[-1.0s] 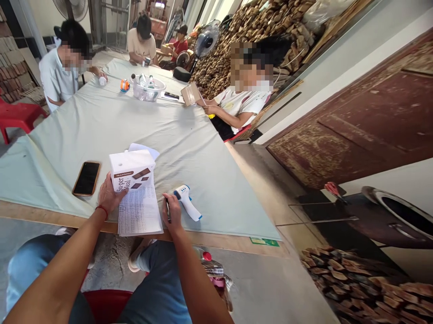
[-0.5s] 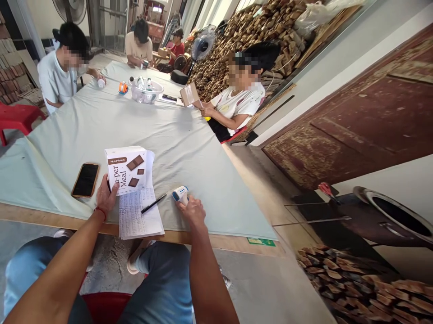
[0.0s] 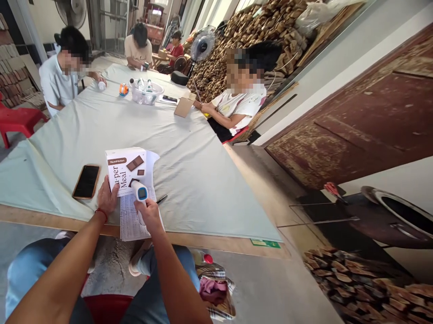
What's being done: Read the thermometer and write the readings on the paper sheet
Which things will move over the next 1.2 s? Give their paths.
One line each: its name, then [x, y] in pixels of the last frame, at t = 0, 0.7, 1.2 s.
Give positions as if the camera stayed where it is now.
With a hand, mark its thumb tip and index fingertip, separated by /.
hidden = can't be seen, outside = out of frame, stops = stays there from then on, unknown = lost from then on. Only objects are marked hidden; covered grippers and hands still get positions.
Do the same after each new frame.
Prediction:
white and blue infrared thermometer: [141, 193] [140, 192] [156, 196]
right hand: [135, 200]/[138, 206] [131, 198]/[134, 203] [150, 199]/[151, 203]

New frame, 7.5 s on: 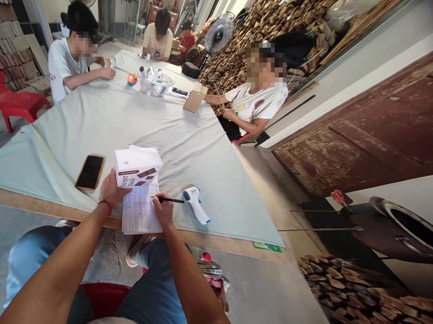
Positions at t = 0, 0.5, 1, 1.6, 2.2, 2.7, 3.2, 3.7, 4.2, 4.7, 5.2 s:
white and blue infrared thermometer: [196, 203] [196, 203] [193, 196] [145, 186] [144, 187] [162, 190] [189, 196] [195, 204] stops
black pen: [169, 200] [170, 203] [160, 197] [160, 197] [160, 197] [160, 197] [160, 197] [160, 197] [179, 189] [176, 199] [170, 199]
left hand: [129, 189]/[119, 170] [131, 185]/[121, 171] [126, 180]/[117, 169] [126, 179]/[117, 169] [126, 179]/[117, 169] [126, 179]/[117, 169] [126, 179]/[117, 169] [127, 180]/[117, 170] [128, 181]/[119, 171] [131, 188]/[121, 170] [131, 189]/[123, 172]
right hand: [156, 197]/[155, 199] [161, 195]/[158, 193] [188, 203]/[193, 195] [140, 194]/[141, 200] [138, 195]/[139, 199] [153, 196]/[153, 202] [182, 200]/[182, 201] [169, 195]/[164, 190] [172, 195]/[171, 196] [161, 197]/[160, 198] [158, 197]/[157, 199]

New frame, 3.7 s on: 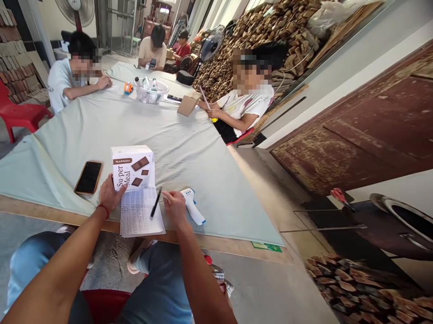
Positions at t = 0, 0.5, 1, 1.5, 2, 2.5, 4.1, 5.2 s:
black pen: [156, 202] [174, 191] [170, 201] [166, 201] [166, 201] [167, 201] [168, 201] [171, 202]
white Super Meal box: [131, 168] [134, 168] [137, 174] [138, 174] [138, 174] [138, 174] [138, 174] hidden
left hand: [125, 185]/[116, 175] [126, 185]/[117, 176] [130, 192]/[120, 175] stops
right hand: [167, 198]/[162, 194] [169, 198]/[168, 199] [158, 200]/[157, 201] stops

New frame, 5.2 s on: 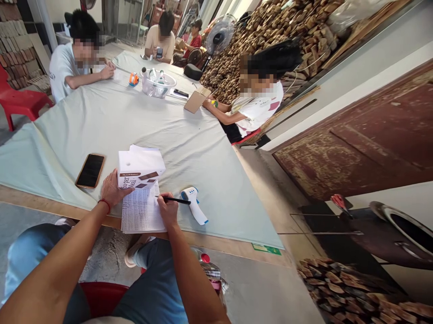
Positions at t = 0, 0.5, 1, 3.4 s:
white and blue infrared thermometer: [194, 204] [194, 204] [194, 204] [171, 196]
black pen: [174, 200] [173, 199] [164, 207] [157, 209]
right hand: [161, 197]/[159, 199] [160, 197]/[159, 199] [167, 197]/[163, 191] [165, 203]/[168, 197]

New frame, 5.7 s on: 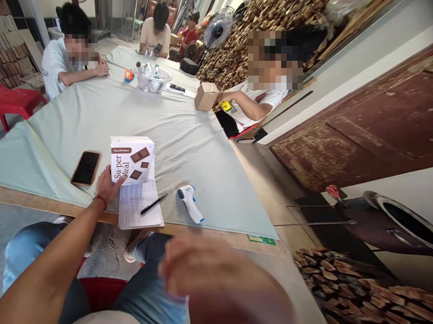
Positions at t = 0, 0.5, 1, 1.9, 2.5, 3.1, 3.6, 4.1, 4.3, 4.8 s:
black pen: [154, 203] [152, 205] [159, 191] [175, 195] stops
right hand: outside/[158, 297] [165, 201]/[158, 195] [166, 197]/[164, 197] [162, 191]/[163, 194] stops

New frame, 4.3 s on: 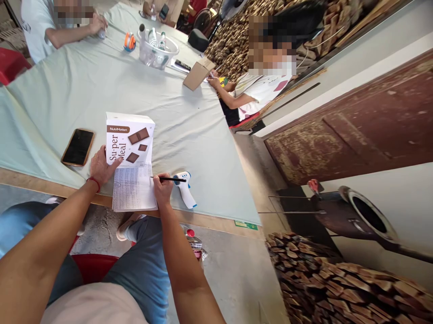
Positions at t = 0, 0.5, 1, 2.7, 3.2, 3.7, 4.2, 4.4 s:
black pen: [169, 179] [169, 179] [171, 179] [161, 181] [171, 179] [169, 178] [151, 182] [145, 178]
right hand: [157, 176]/[157, 179] [157, 176]/[157, 179] [158, 176]/[158, 179] [164, 175]/[164, 166] [161, 172]/[156, 179] [159, 173]/[154, 178] [163, 181]/[161, 168] [176, 186]/[186, 182]

